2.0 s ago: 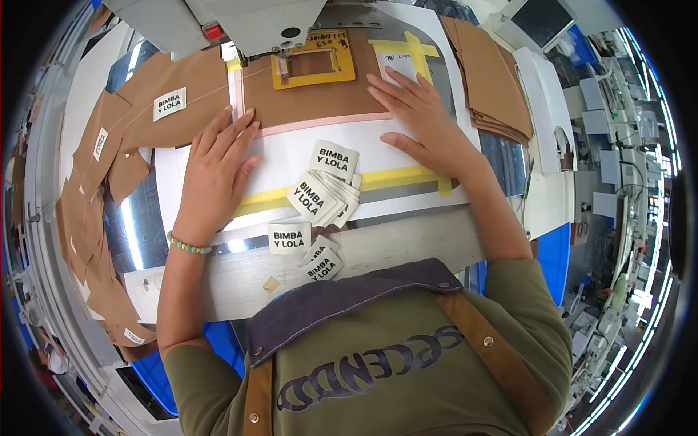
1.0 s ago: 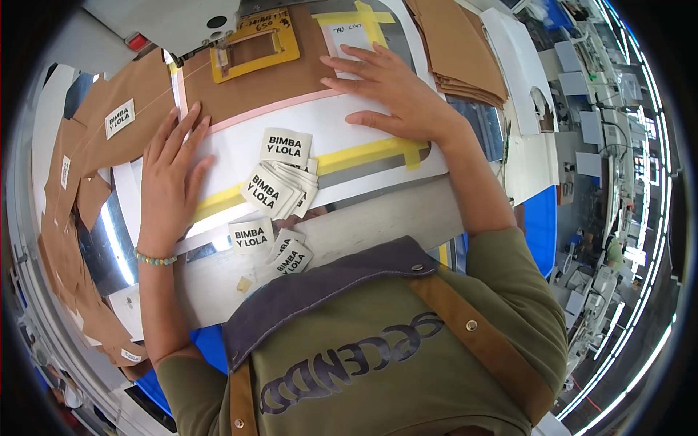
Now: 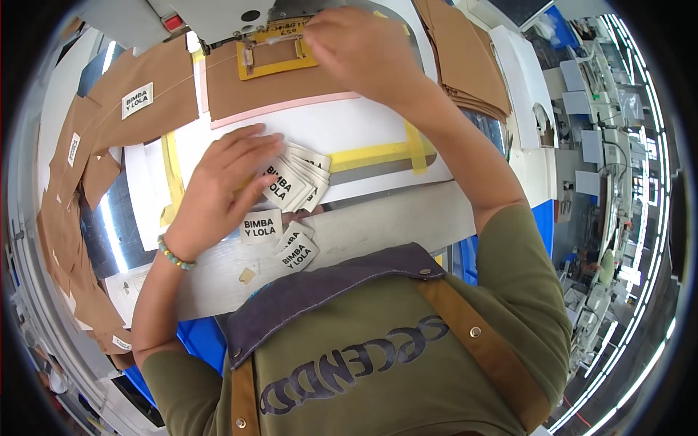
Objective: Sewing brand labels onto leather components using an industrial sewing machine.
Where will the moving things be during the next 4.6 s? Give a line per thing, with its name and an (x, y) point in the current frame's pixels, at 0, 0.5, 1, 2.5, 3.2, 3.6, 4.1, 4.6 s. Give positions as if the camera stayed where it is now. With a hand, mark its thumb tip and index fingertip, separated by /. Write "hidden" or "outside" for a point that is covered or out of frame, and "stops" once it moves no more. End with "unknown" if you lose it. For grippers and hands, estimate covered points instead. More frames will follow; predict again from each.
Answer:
brown leather piece: (279, 78) (279, 78) (279, 78) (252, 72) (285, 52) (274, 64) (260, 75) (256, 77)
white brand label: (287, 95) (275, 54) (276, 52) (254, 49) (273, 39) (262, 46) (245, 57) (242, 58)
left hand: (263, 179)/(274, 142) (254, 118)/(266, 71) (260, 105)/(260, 59) (365, 344)/(399, 315) (214, 100)/(223, 66) (234, 87)/(242, 56) (231, 88)/(249, 62) (234, 89)/(248, 66)
right hand: (309, 38)/(312, 34) (296, 82)/(293, 58) (305, 83)/(301, 58) (267, 79)/(262, 59) (361, 34)/(357, 14) (380, 20)/(376, 12) stops

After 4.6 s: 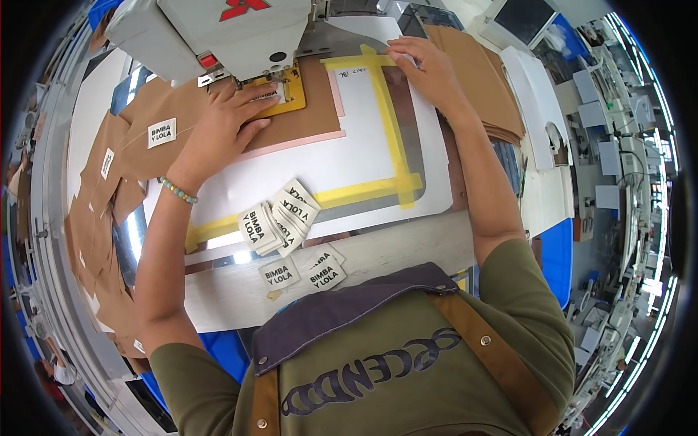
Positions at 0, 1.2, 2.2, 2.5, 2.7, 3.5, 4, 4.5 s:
brown leather piece: (281, 113) (273, 97) (188, 126) stops
brown leather piece with sewn label: (162, 133) (162, 133) (121, 139) stops
white brand label: (268, 95) (185, 120) stops
stack of white brand labels: (278, 218) (278, 218) (278, 218) (308, 232) (313, 236) (354, 173) (361, 163) (349, 170)
left hand: (262, 122)/(274, 100) (216, 123)/(220, 96) (132, 178)/(138, 151) (275, 251)/(278, 226) (287, 250)/(292, 227) (286, 288)/(277, 262) (292, 290)/(284, 264) (295, 290)/(281, 258)
right hand: (394, 57)/(390, 50) (353, 123)/(338, 103) (359, 236)/(309, 213) (332, 245)/(279, 223) (319, 241)/(277, 220) (354, 207)/(355, 125) (341, 228)/(328, 221) (366, 192)/(360, 136)

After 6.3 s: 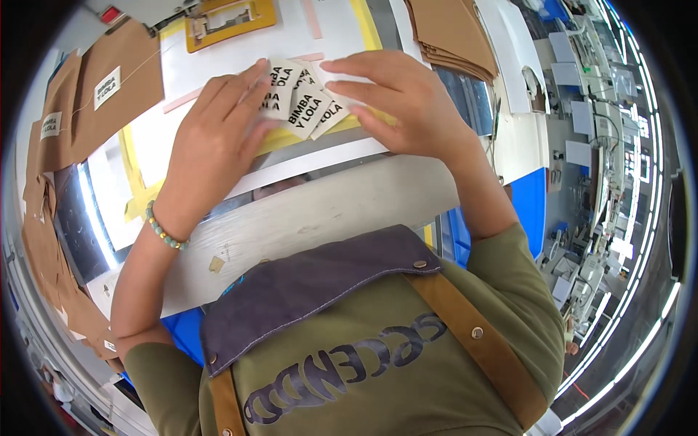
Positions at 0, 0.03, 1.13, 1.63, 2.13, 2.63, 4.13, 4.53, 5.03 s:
brown leather piece: (116, 89) (116, 89) (116, 89) (116, 89) (116, 89) (116, 89) (126, 80) stops
brown leather piece: hidden hidden hidden hidden (456, 14) (449, 1) (232, 50) stops
brown leather piece with sewn label: (52, 124) (52, 124) (52, 124) (52, 124) (52, 124) (52, 124) (56, 114) (63, 112) (63, 112)
stack of white brand labels: (299, 98) (304, 97) (262, 97) (276, 114) (279, 112) (257, 128) stops
left hand: (261, 123)/(267, 81) (274, 126)/(278, 83) (236, 84)/(232, 35) (258, 147)/(283, 79) (285, 156)/(284, 80) (227, 110)/(231, 52) (109, 108)/(96, 84) (190, 130)/(186, 83) (186, 129)/(183, 85)
right hand: (355, 110)/(334, 88) (358, 116)/(339, 92) (305, 105)/(303, 87) (314, 136)/(303, 106) (450, 42)/(446, 36) (394, 9)/(390, 2) (300, 71)/(286, 28) (323, 83)/(308, 39) (327, 95)/(305, 49)

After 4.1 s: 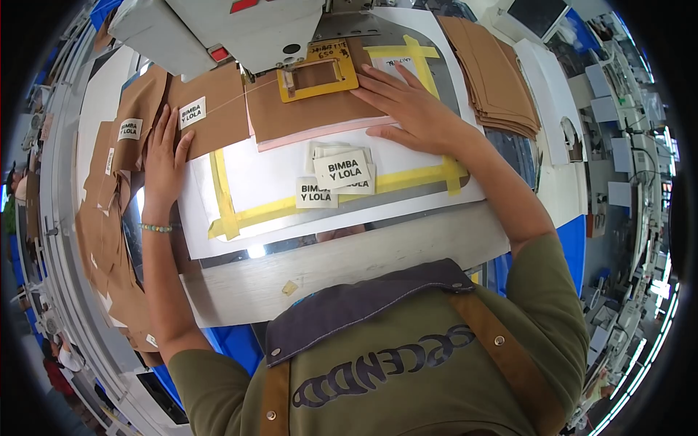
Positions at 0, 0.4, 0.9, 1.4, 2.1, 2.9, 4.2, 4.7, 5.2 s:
white brand label: (344, 169) (344, 169) (344, 169) (344, 169) (344, 169) (340, 168) (312, 80) stops
stack of white brand labels: (336, 177) (336, 177) (336, 177) (336, 177) (336, 177) (330, 182) (344, 159) stops
left hand: (188, 134)/(174, 109) (273, 171)/(271, 129) (268, 169)/(267, 129) (272, 169)/(264, 132) (370, 131)/(351, 109) (314, 206)/(311, 161) (312, 136)/(309, 91) (311, 137)/(310, 90) (300, 124)/(303, 84)
right hand: (370, 129)/(357, 87) (390, 142)/(377, 100) (393, 153)/(375, 110) (396, 152)/(377, 111) (227, 297)/(198, 306) (359, 184)/(349, 159) (343, 112)/(332, 87) (340, 116)/(335, 80) (340, 101)/(334, 82)

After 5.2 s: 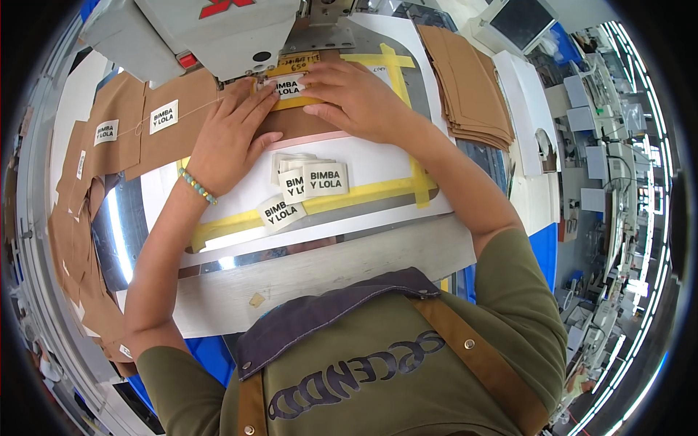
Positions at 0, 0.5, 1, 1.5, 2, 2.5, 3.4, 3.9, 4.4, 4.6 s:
brown leather piece: (292, 116) (283, 117) (278, 119) (273, 102) (287, 94) (277, 107) (269, 116) (266, 98) (257, 101) (258, 101)
white brand label: (286, 87) (282, 88) (279, 89) (272, 77) (284, 72) (261, 87) (253, 93) (250, 78) stops
left hand: (268, 134)/(274, 92) (239, 144)/(243, 111) (236, 137)/(239, 108) (226, 132)/(222, 93) (191, 118)/(203, 91) (235, 126)/(243, 97) (244, 126)/(258, 98) (243, 110)/(255, 81) (202, 135)/(202, 94) (202, 127)/(206, 95)
right hand: (310, 111)/(305, 91) (292, 111)/(281, 98) (289, 118)/(283, 102) (283, 104)/(274, 87) (356, 71)/(349, 51) (377, 53)/(371, 41) (380, 52)/(374, 41) (372, 59)/(367, 50) (323, 112)/(308, 97) (335, 102)/(320, 81)

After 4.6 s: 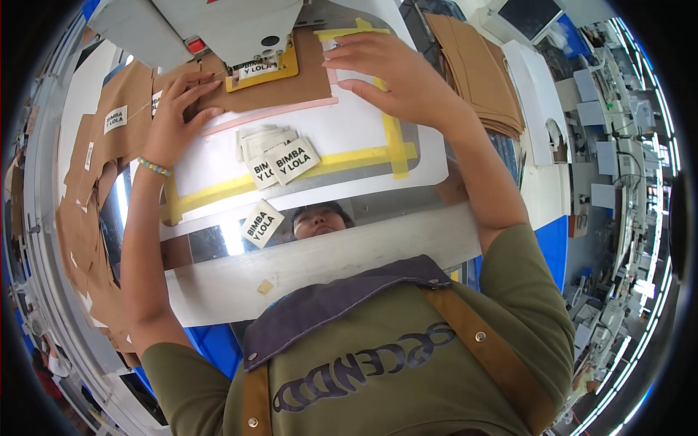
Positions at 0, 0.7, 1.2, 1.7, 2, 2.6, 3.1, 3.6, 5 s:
brown leather piece: (164, 98) (164, 98) (114, 112) (109, 116) stops
brown leather piece: (268, 87) (268, 107) (182, 111) (182, 111) (182, 111) (172, 108) stops
brown leather piece: hidden hidden hidden hidden (483, 71) (456, 48) (328, 71) (304, 86) (296, 97)
white brand label: (156, 102) (156, 102) (107, 111) stops
white brand label: (257, 69) (252, 92) (166, 108) stops
stack of white brand labels: (277, 156) (277, 156) (277, 156) (307, 173) (324, 177) (318, 173) stops
white brand label: (261, 223) (261, 223) (284, 240) hidden hidden hidden hidden hidden hidden
left hand: (212, 114)/(216, 83) (196, 131)/(210, 113) (114, 161)/(126, 126) (237, 163)/(246, 125) (311, 207)/(336, 164) (191, 119)/(189, 89) (231, 134)/(242, 99) (252, 163)/(266, 121) (240, 168)/(244, 125)
right hand: (345, 86)/(330, 66) (367, 165)/(357, 150) (313, 246)/(298, 238) (342, 199)/(324, 183) (455, 100)/(456, 79) (422, 68)/(420, 61) (266, 124)/(259, 113) (386, 120)/(372, 89) (376, 146)/(360, 109)

